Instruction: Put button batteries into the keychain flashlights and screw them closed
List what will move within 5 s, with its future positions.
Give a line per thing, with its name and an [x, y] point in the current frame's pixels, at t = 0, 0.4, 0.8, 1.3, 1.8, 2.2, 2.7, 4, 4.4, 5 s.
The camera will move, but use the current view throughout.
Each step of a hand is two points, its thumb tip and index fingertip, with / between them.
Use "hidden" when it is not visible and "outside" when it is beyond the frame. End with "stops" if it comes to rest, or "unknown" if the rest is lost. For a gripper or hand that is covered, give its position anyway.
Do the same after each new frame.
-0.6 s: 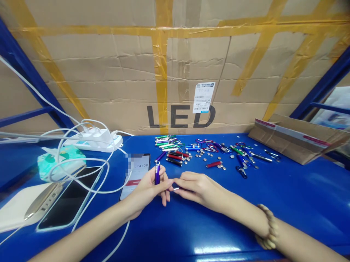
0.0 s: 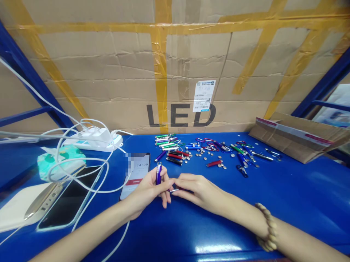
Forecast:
purple keychain flashlight: [159, 174] [159, 174] [161, 179] [164, 182] [168, 190] [166, 191] [165, 184] [160, 130] hidden hidden
purple carabiner clip: [174, 188] [176, 182] [175, 185] [177, 183] [175, 180] [175, 180] [176, 180] hidden hidden hidden
left hand: [178, 180]/[164, 179] [177, 175]/[165, 178] [173, 180]/[164, 185] [173, 181]/[168, 189] [178, 199]/[164, 197] [180, 200]/[164, 198] [180, 192]/[162, 191] [164, 131]/[161, 129] unknown
right hand: [175, 194]/[172, 195] [176, 188]/[177, 188] [174, 191]/[177, 196] [175, 188]/[177, 193] [180, 187]/[173, 183] [178, 188]/[175, 188] [179, 186]/[175, 189] [200, 149]/[203, 157] [196, 153]/[201, 160] [216, 135]/[218, 145]

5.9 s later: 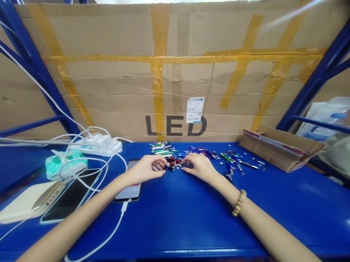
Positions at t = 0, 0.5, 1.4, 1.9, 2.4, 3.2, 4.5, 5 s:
blue-purple flashlight barrel: [162, 167] [172, 187] [171, 186] [173, 187] [174, 188] [174, 187] [172, 186] [171, 184]
silver button battery: hidden [181, 166] [172, 180] [174, 182] hidden hidden hidden hidden
silver button battery: hidden hidden hidden hidden hidden [178, 170] [173, 179] [173, 183]
left hand: [165, 172]/[167, 167] [172, 196]/[174, 189] [174, 193]/[175, 185] [175, 195]/[176, 188] [176, 196]/[176, 189] [175, 195]/[174, 187] [175, 193]/[172, 186] [174, 192]/[173, 185]
right hand: [184, 168]/[183, 164] [182, 166]/[181, 166] [177, 182]/[173, 183] [177, 185]/[177, 188] [178, 191]/[176, 190] [179, 170]/[178, 170] [177, 183]/[174, 183] [177, 187]/[176, 186]

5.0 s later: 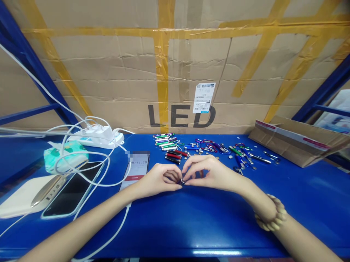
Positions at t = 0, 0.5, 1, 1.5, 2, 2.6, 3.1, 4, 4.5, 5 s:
silver button battery: hidden hidden [187, 161] [186, 162] [180, 170] [181, 172] hidden hidden hidden hidden
right hand: [188, 184]/[185, 182] [189, 165]/[184, 158] [189, 162]/[187, 162] [187, 163]/[187, 164] [184, 173]/[181, 173] [183, 178]/[182, 178] [183, 179]/[188, 177] [182, 179]/[187, 175] [188, 169]/[187, 166] [234, 151]/[232, 149]

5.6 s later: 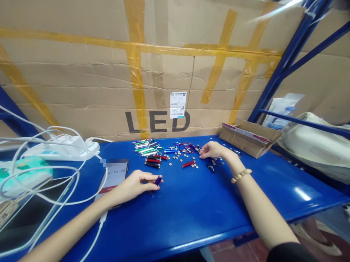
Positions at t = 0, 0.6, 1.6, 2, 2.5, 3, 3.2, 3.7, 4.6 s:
small flashlight end cap: hidden [198, 155] [160, 176] [160, 177] [159, 179] [159, 175] [159, 177] [158, 173] [162, 185]
left hand: [161, 187]/[164, 184] [160, 188]/[164, 184] [160, 186]/[161, 185] [158, 185]/[161, 187] [150, 181]/[158, 180] [152, 177]/[159, 180] [153, 178]/[159, 179] [152, 177]/[161, 174] [152, 184]/[161, 184]
right hand: [201, 157]/[200, 155] [198, 157]/[199, 155] [162, 174]/[161, 176] [160, 177]/[162, 179] [158, 181]/[166, 188] [156, 177]/[163, 186] [156, 180]/[163, 189] [158, 173]/[161, 183] [160, 186]/[167, 194]

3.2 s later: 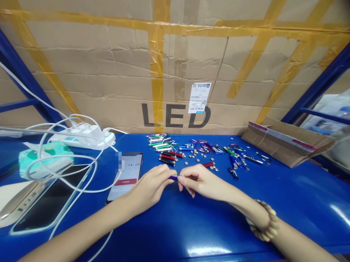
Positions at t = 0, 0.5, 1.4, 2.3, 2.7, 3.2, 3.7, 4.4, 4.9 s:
blue-purple flashlight barrel: [173, 178] [172, 175] [176, 187] [171, 177] [171, 178] [173, 184] [174, 187] [175, 186] [170, 177]
small flashlight end cap: [178, 178] [177, 174] [180, 186] [176, 177] [177, 177] [179, 182] [178, 188] [180, 186] [176, 176]
left hand: [171, 178]/[177, 180] [169, 176]/[179, 174] [170, 184]/[179, 185] [171, 177]/[177, 174] [172, 180]/[180, 179] [173, 186]/[171, 188] [172, 191]/[173, 198] [176, 188]/[168, 192] [172, 178]/[175, 178]
right hand: [175, 181]/[181, 192] [178, 174]/[180, 185] [179, 187]/[185, 197] [172, 185]/[177, 185] [182, 179]/[176, 179] [181, 181]/[180, 185] [172, 190]/[183, 193] [178, 183]/[185, 191] [178, 177]/[179, 184]

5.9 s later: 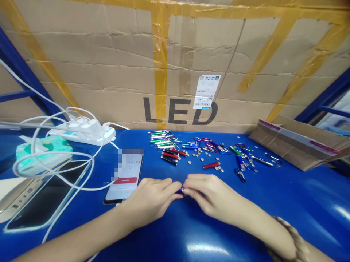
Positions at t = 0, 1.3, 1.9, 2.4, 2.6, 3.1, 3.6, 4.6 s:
blue-purple flashlight barrel: [178, 191] [177, 188] [170, 188] [173, 187] [170, 188] [177, 197] [177, 190] [175, 197]
small flashlight end cap: [183, 190] [181, 187] [177, 184] [179, 186] [179, 185] [181, 198] [180, 188] [178, 192]
left hand: [181, 192]/[176, 193] [178, 190]/[186, 188] [177, 187]/[180, 191] [177, 188]/[178, 200] [175, 197]/[172, 202] [165, 199]/[171, 203] [176, 194]/[172, 197] [175, 200]/[173, 198]
right hand: [183, 190]/[186, 202] [178, 185]/[188, 194] [180, 186]/[179, 188] [181, 186]/[179, 188] [181, 187]/[181, 190] [181, 195]/[184, 207] [181, 188]/[185, 197] [177, 192]/[185, 210]

